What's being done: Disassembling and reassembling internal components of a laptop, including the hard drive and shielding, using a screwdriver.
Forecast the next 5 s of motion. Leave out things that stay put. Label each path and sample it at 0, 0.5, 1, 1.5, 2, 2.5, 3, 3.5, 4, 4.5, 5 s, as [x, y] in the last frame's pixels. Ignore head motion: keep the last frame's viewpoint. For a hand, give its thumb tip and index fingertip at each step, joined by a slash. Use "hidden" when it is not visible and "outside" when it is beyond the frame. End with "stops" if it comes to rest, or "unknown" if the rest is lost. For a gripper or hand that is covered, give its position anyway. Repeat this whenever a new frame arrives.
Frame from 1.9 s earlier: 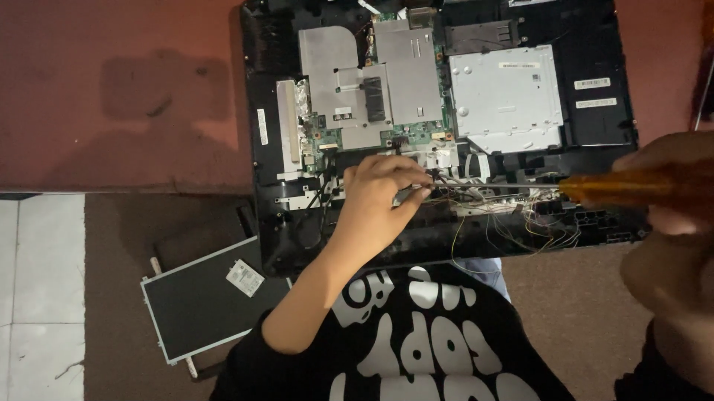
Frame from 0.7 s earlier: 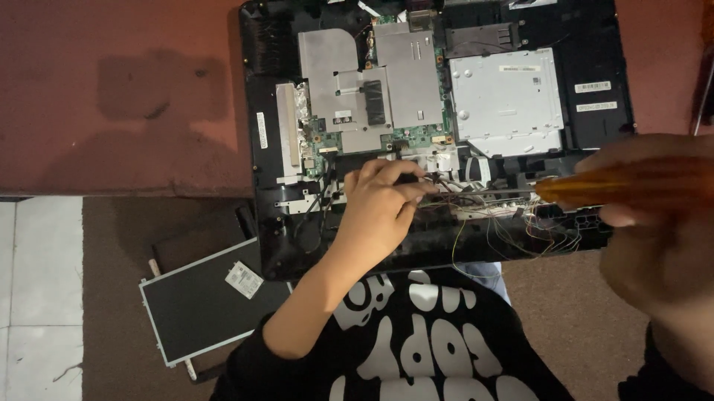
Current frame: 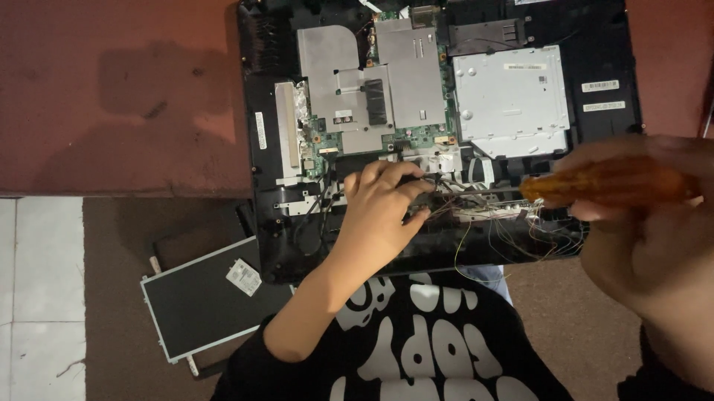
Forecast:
orange-handled screwdriver: [547, 189] [532, 183] [520, 192] [496, 162] [513, 172] [506, 190] [483, 195] [482, 205] [522, 196] [546, 203] [521, 211]
left hand: [427, 212]/[429, 193] [426, 211]/[428, 195] [445, 205]/[442, 188] [427, 195]/[450, 188] [442, 198]/[452, 187] [437, 197]/[446, 196] [439, 205]/[443, 194] [439, 202]/[444, 196] [453, 206]/[453, 201] [455, 209]/[456, 201] [454, 207]/[458, 198]
right hand: [594, 174]/[563, 164] [580, 194]/[622, 125] [509, 226]/[546, 178] [590, 186]/[585, 132] [486, 192]/[465, 168] [466, 201]/[467, 185] [451, 201]/[462, 190] [457, 198]/[458, 191] [572, 253]/[532, 195] [556, 242]/[604, 191] [491, 237]/[561, 208]

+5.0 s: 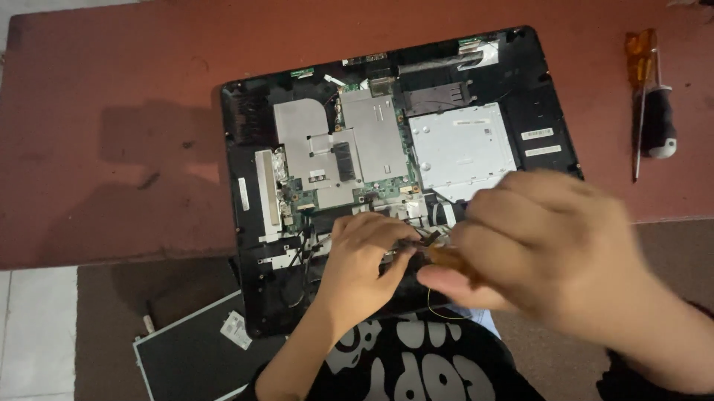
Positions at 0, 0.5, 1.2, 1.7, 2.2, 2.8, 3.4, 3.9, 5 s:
orange-handled screwdriver: [443, 257] [438, 244] hidden hidden [426, 228] [325, 251] [198, 250] [365, 254] [351, 229]
left hand: [414, 249]/[417, 241] [413, 242]/[425, 245] [391, 243]/[410, 258] [399, 243]/[409, 244] [370, 236]/[377, 224] [360, 259]/[377, 257] [211, 266]/[234, 269] [379, 289]/[381, 282] [372, 272]/[372, 259]
right hand: [420, 281]/[475, 252] [496, 292]/[448, 239] [460, 215]/[460, 226] [468, 273]/[410, 244] [493, 209]/[433, 212] [405, 332]/[421, 233] [393, 262]/[388, 261] [402, 288]/[399, 290] [402, 272]/[402, 268]

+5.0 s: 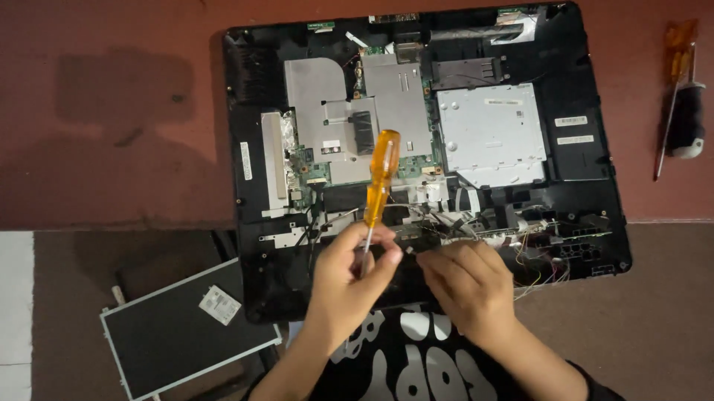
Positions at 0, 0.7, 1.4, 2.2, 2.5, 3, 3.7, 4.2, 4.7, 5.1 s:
orange-handled screwdriver: [374, 209] [201, 205] [201, 197] [209, 199] [204, 199] [207, 199] [215, 199] [217, 195] [227, 193] [219, 194]
left hand: [395, 258]/[395, 244] [244, 229]/[241, 227] [244, 222]/[238, 220] [250, 227]/[244, 221] [247, 227]/[240, 221] [249, 227]/[243, 221] [255, 226]/[247, 222] [256, 224]/[250, 220] [262, 221]/[260, 215] [249, 217]/[249, 210]
right hand: [424, 260]/[425, 256] [414, 249]/[410, 249] [416, 250]/[410, 252] [406, 244]/[411, 248] [409, 244]/[413, 253] [408, 241]/[411, 254] [409, 236]/[412, 252] [411, 240]/[402, 223] [407, 242]/[396, 233] [408, 239]/[410, 236]

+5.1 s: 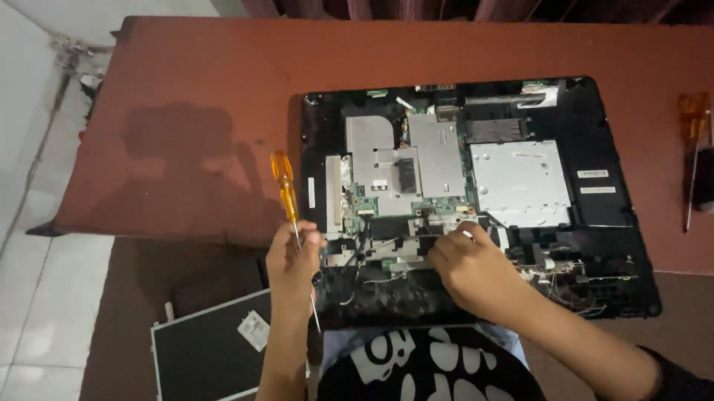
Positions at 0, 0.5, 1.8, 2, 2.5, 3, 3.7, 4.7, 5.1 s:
orange-handled screwdriver: [292, 215] [293, 223] [291, 212] [292, 211] [293, 211] [308, 214] [346, 230] stops
black and grey cable bundle: [360, 251] [360, 251] [375, 250] [374, 248] [371, 250] [360, 243] [360, 253] stops
left hand: [313, 234]/[312, 230] [311, 238]/[314, 233] [304, 235]/[314, 233] [305, 234]/[315, 232] [306, 232]/[318, 230] [329, 242]/[333, 238] [358, 262]/[347, 257] [364, 267]/[351, 258] [354, 261]/[347, 254]
right hand: [440, 267]/[442, 264] [439, 278]/[435, 261] [391, 248]/[392, 252] [389, 248]/[384, 250] [399, 258]/[392, 256] [392, 270]/[393, 265] [386, 271]/[387, 279] [399, 253]/[392, 254] [391, 249]/[385, 244]

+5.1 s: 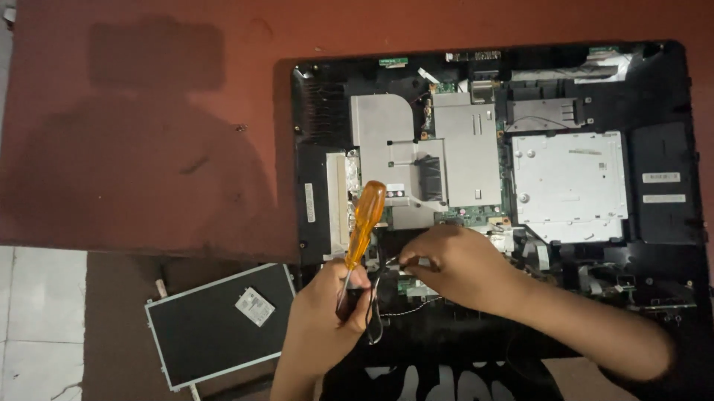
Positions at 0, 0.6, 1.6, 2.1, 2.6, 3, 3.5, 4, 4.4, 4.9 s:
orange-handled screwdriver: [355, 252] [353, 252] [355, 257] [357, 256] [360, 253] [360, 256] [362, 261] [614, 293] [602, 196] [599, 196]
left hand: [364, 294]/[356, 286] [365, 292]/[362, 286] [367, 294]/[364, 289] [368, 293]/[363, 290] [368, 293]/[364, 290] [369, 294]/[366, 292] [360, 300]/[366, 296] [435, 279]/[465, 248] [385, 225]/[418, 188] [381, 222]/[421, 188]
right hand: [407, 271]/[399, 265] [408, 275]/[398, 272] [406, 278]/[404, 281] [409, 289]/[409, 281] [412, 291]/[409, 290] [407, 287]/[408, 284] [413, 289]/[408, 283] [663, 297]/outside [636, 195]/[695, 157] [657, 194]/[685, 167]

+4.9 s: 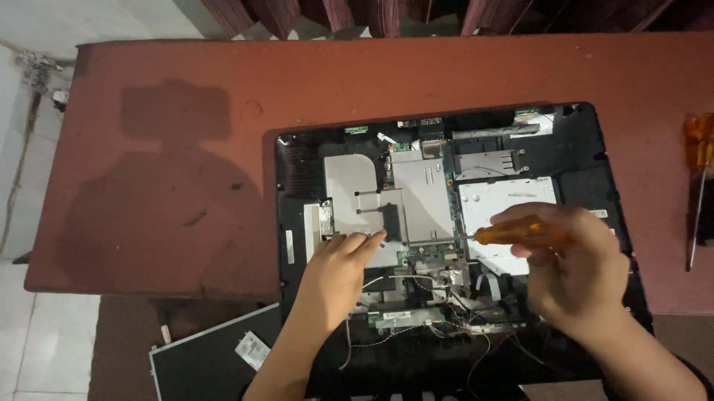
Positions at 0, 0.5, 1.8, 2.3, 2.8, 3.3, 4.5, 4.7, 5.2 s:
orange-handled screwdriver: [489, 235] [480, 234] [434, 250] [431, 246] [433, 231] hidden hidden hidden [402, 233]
left hand: [350, 261]/[381, 231] [350, 260]/[380, 233] [355, 259]/[379, 242] [354, 259]/[379, 245] [358, 257]/[377, 246] [406, 241]/[395, 202] [404, 228]/[399, 188] [411, 234]/[406, 187] [388, 236]/[409, 219]
right hand: [533, 232]/[534, 213] [536, 233]/[504, 213] [468, 261]/[459, 237] [461, 252]/[460, 235] [408, 258]/[454, 234] [364, 257]/[374, 236] [387, 208]/[403, 217] [335, 205]/[416, 205] [365, 246]/[434, 223]

